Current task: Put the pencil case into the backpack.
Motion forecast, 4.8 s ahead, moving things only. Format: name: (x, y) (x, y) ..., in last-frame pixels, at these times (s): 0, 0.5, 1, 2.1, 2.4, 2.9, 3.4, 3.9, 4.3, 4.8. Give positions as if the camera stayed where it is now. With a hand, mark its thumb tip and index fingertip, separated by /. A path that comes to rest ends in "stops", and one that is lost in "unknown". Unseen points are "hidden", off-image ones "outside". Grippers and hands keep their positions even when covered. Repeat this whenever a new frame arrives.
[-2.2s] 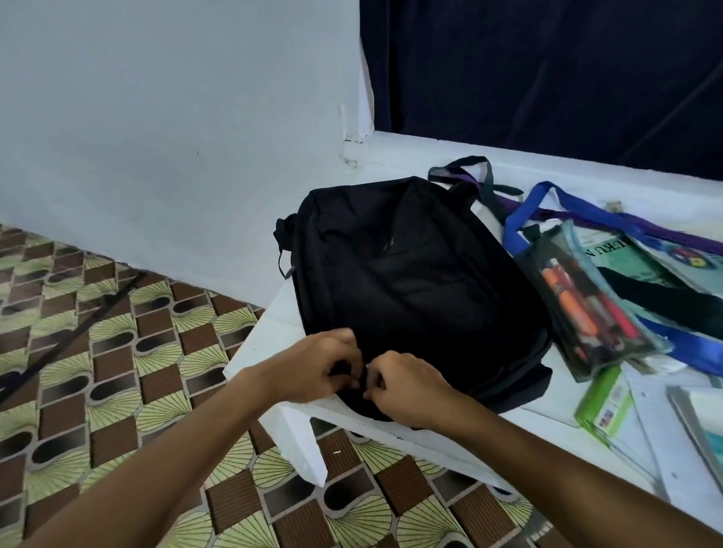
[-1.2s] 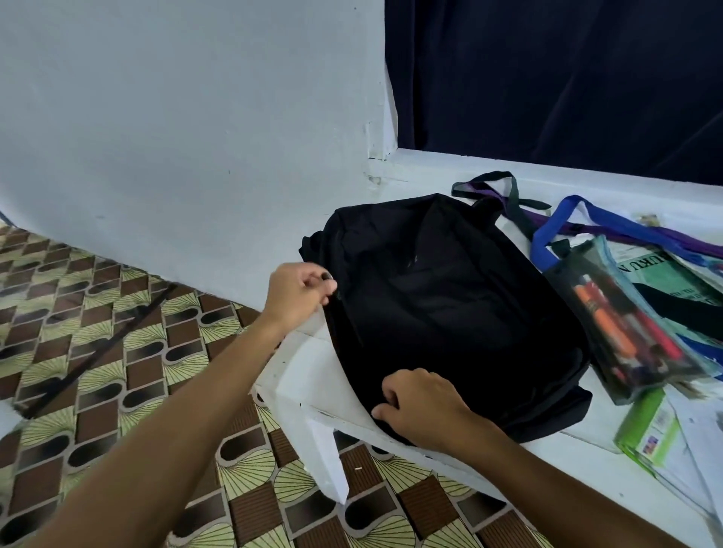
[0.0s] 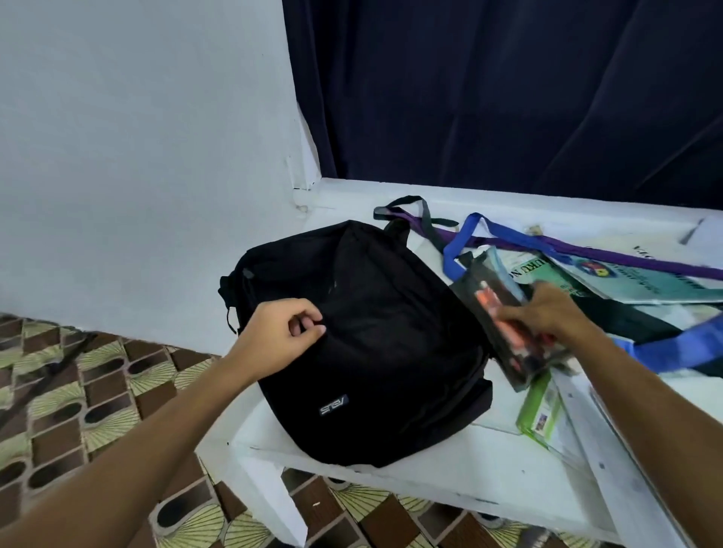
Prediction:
black backpack: (361, 339) (372, 349) (372, 349) (368, 336) (365, 352) (359, 348) (347, 346) (346, 350) (344, 351) (339, 352)
clear mesh pencil case: (511, 320) (487, 236) (208, 320) (208, 360) (203, 360) (206, 355) (197, 377) (244, 336) (263, 329) (287, 314)
left hand: (321, 330)/(321, 327) (407, 282)/(401, 271) (208, 311)/(228, 315) (205, 351)/(225, 358) (200, 354)/(223, 358) (203, 344)/(226, 352) (203, 351)/(235, 376) (245, 302)/(268, 325) (264, 292)/(280, 316) (297, 282)/(267, 292)
right hand: (484, 310)/(521, 313) (472, 236)/(480, 240) (290, 313)/(299, 318) (297, 359)/(297, 366) (304, 337)/(307, 342) (311, 324)/(289, 344) (307, 297)/(293, 284) (300, 297)/(290, 287) (312, 320)/(306, 298) (308, 299)/(308, 280)

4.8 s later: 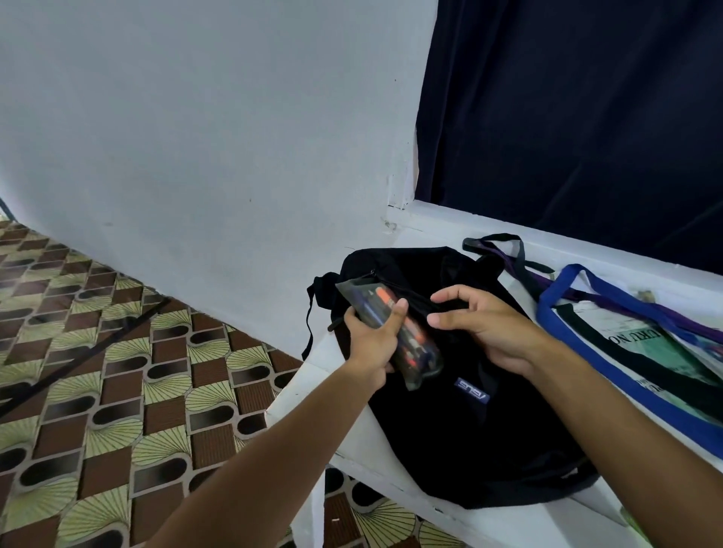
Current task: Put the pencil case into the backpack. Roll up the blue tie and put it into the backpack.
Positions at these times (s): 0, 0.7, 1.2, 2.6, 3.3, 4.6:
black backpack: (463, 384) (462, 375) (465, 368) (475, 351) (488, 354) outside
clear mesh pencil case: (398, 330) (439, 346) (455, 362) (493, 333) (506, 324) hidden
blue tie: (559, 328) (559, 328) (559, 328) (559, 328) (559, 328) (699, 460)
left hand: (407, 301)/(368, 302) (447, 343)/(407, 309) (460, 340)/(436, 315) (500, 333)/(485, 325) (502, 331)/(494, 324) outside
right hand: (425, 321)/(424, 302) (450, 306)/(455, 314) (457, 299)/(465, 309) (559, 267)/(549, 276) (550, 277)/(545, 287) outside

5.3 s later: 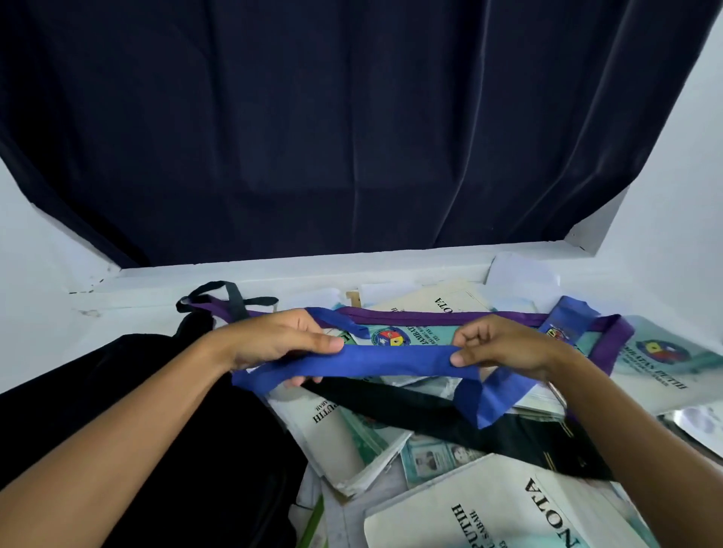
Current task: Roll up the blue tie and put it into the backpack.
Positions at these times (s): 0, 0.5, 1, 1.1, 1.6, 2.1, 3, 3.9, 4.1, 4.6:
blue tie: (378, 360) (395, 252) (403, 244) (405, 248) (429, 337) (422, 272) (408, 351) (382, 331) (387, 336) (394, 334)
left hand: (351, 346)/(318, 378) (382, 187)/(431, 239) (343, 198)/(356, 198) (329, 211)/(334, 205) (418, 298)/(438, 242) (430, 278)/(403, 286) (465, 286)/(428, 280) (435, 269)/(433, 270) (419, 257)/(437, 278) (411, 288)/(435, 325)
right hand: (450, 365)/(459, 363) (424, 272)/(397, 302) (421, 282)/(411, 299) (432, 290)/(426, 303) (472, 241)/(451, 258) (486, 264)/(467, 289) (504, 210)/(479, 235) (447, 213)/(408, 189) (432, 203)/(410, 182) (429, 216)/(430, 197)

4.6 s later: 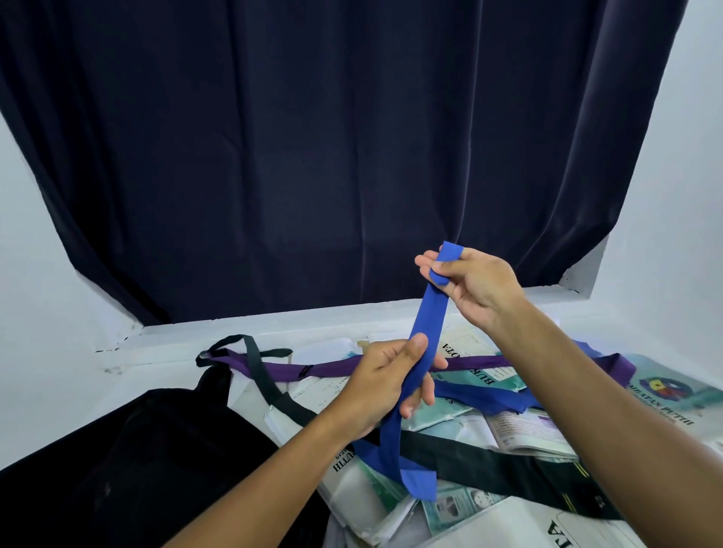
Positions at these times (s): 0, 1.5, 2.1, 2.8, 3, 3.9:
blue tie: (412, 373) (377, 331) (410, 295) (374, 323) (368, 312) (399, 284)
left hand: (423, 333)/(445, 366) (398, 341)/(375, 353) (408, 307)/(402, 329) (379, 274)/(400, 321) (367, 260)/(385, 321) (399, 303)/(392, 309)
right hand: (433, 272)/(432, 256) (465, 294)/(460, 312) (436, 238)/(424, 226) (403, 276)/(411, 324) (403, 300)/(416, 360) (458, 211)/(439, 220)

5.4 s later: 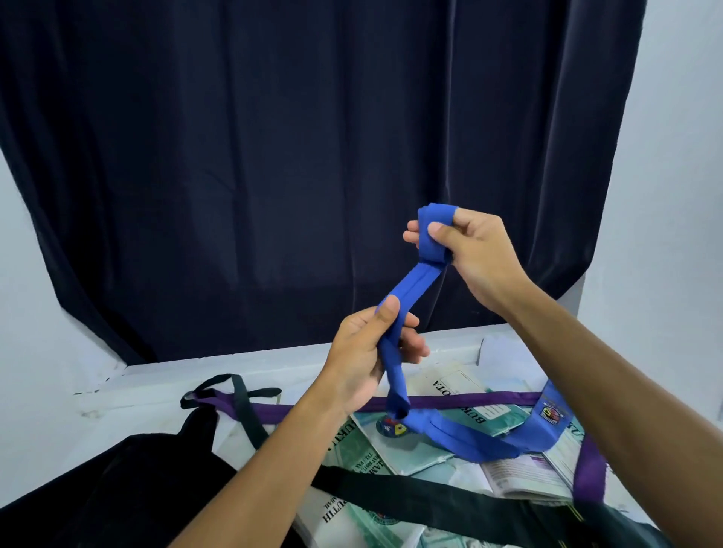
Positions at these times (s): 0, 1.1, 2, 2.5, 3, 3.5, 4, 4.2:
blue tie: (409, 292) (400, 292) (412, 287) (394, 267) (419, 316) (415, 370) (413, 301) (410, 299)
left hand: (395, 300)/(417, 326) (388, 321)/(386, 326) (402, 341)/(405, 352) (407, 292)/(391, 295) (410, 351)/(431, 374) (382, 347)/(381, 382) (316, 410)/(285, 398) (281, 416)/(242, 397)
right hand: (433, 229)/(417, 220) (432, 174)/(413, 192) (429, 178)/(404, 190) (396, 228)/(373, 237) (432, 256)/(417, 251) (436, 387)/(451, 395) (515, 227)/(517, 254) (515, 230)/(516, 252)

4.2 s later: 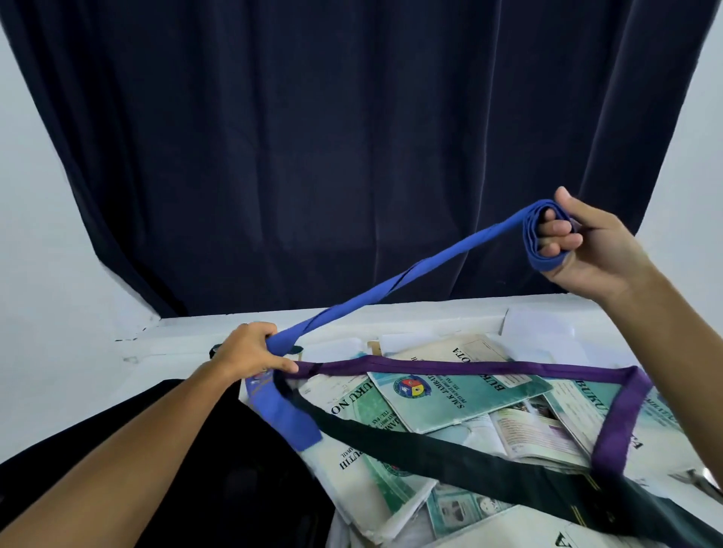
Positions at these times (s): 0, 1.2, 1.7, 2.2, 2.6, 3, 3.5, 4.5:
blue tie: (435, 260) (439, 244) (436, 269) (426, 249) (429, 257) (420, 294) (424, 338) (409, 214)
left hand: (301, 370)/(265, 351) (330, 393)/(313, 378) (438, 263)/(423, 251) (451, 283)/(419, 275) (421, 302)/(438, 315) (415, 323)/(442, 325) (407, 368)/(392, 339) (408, 273)/(372, 263)
right hand: (557, 186)/(557, 210) (503, 162)/(494, 186) (455, 177)/(447, 205) (465, 183)/(455, 211) (457, 176)/(439, 185) (414, 246)/(413, 257) (435, 361)/(442, 354) (446, 146)/(435, 169)

